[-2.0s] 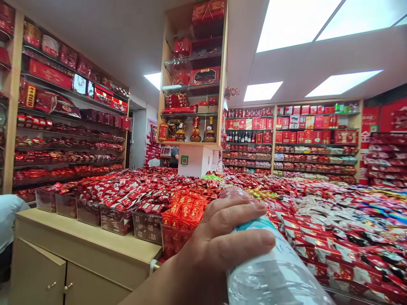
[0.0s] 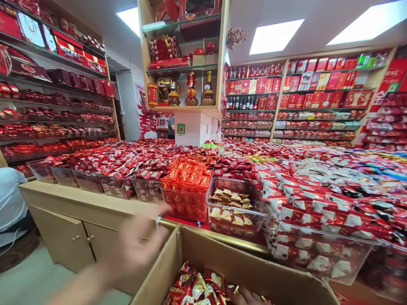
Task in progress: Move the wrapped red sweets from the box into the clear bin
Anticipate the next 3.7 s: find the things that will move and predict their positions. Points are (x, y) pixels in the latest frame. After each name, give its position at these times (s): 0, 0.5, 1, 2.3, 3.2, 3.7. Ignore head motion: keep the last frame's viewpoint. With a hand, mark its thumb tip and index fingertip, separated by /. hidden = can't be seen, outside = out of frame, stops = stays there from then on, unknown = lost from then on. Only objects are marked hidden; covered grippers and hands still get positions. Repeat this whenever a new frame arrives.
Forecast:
red and gold wrapped sweet: hidden hidden hidden (231, 254) (228, 241) (231, 246)

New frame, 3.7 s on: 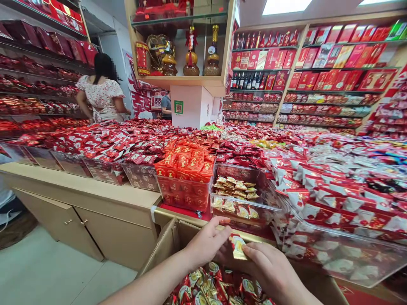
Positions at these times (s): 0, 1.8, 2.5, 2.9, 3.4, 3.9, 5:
red and gold wrapped sweet: hidden hidden (225, 280) (233, 260) (248, 259) (243, 260) (242, 259)
red and gold wrapped sweet: hidden hidden hidden hidden outside (232, 294) (226, 283)
left hand: (231, 228)/(230, 225) (229, 260)/(229, 260) (230, 297)/(227, 277) (242, 272)/(238, 251) (242, 300)/(243, 273) (244, 280)/(241, 284) (237, 260)/(233, 268)
right hand: (254, 259)/(242, 253) (232, 202)/(234, 202) unknown

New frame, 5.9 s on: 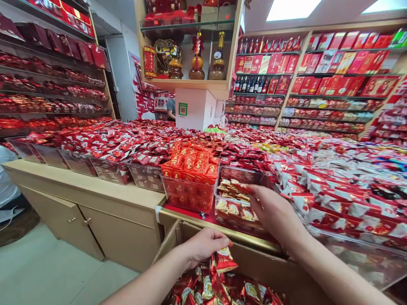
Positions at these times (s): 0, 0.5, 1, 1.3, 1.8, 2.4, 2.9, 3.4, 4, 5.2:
red and gold wrapped sweet: (225, 258) (226, 268) (229, 269) (233, 248) (237, 249) (237, 238) (243, 246) (233, 255) (237, 174) hidden
red and gold wrapped sweet: hidden hidden hidden hidden hidden (226, 267) (222, 273) (220, 270) (212, 269) (229, 245)
left hand: (233, 242)/(233, 248) (234, 253)/(235, 259) (236, 248)/(236, 253) (230, 228)/(228, 222) (237, 233)/(233, 239) (231, 232)/(227, 241) (231, 230)/(233, 249) (235, 235)/(231, 239) (222, 227)/(220, 234) (219, 227)/(224, 223)
right hand: (249, 200)/(244, 194) (225, 178)/(226, 180) (227, 175)/(226, 177) (233, 208)/(232, 208) (245, 245)/(246, 253) (247, 251)/(245, 241) (249, 256)/(243, 251) (245, 264)/(237, 263) (244, 177)/(243, 179) (231, 255)/(232, 245)

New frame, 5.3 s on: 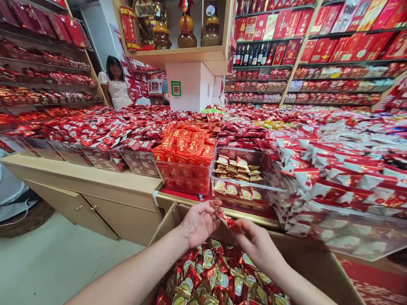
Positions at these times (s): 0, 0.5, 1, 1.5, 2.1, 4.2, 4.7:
red and gold wrapped sweet: (226, 221) (234, 223) (232, 226) (247, 166) hidden hidden hidden
left hand: (214, 212)/(220, 204) (229, 217)/(225, 211) (232, 224)/(224, 225) (224, 211)/(221, 218) (226, 230)/(225, 233) (218, 281)/(219, 261) (217, 281)/(219, 257)
right hand: (232, 235)/(232, 234) (242, 220)/(236, 224) (232, 240)/(231, 221) (245, 173)/(247, 169) (249, 167)/(247, 168) (248, 155)/(245, 157) (255, 152)/(253, 153)

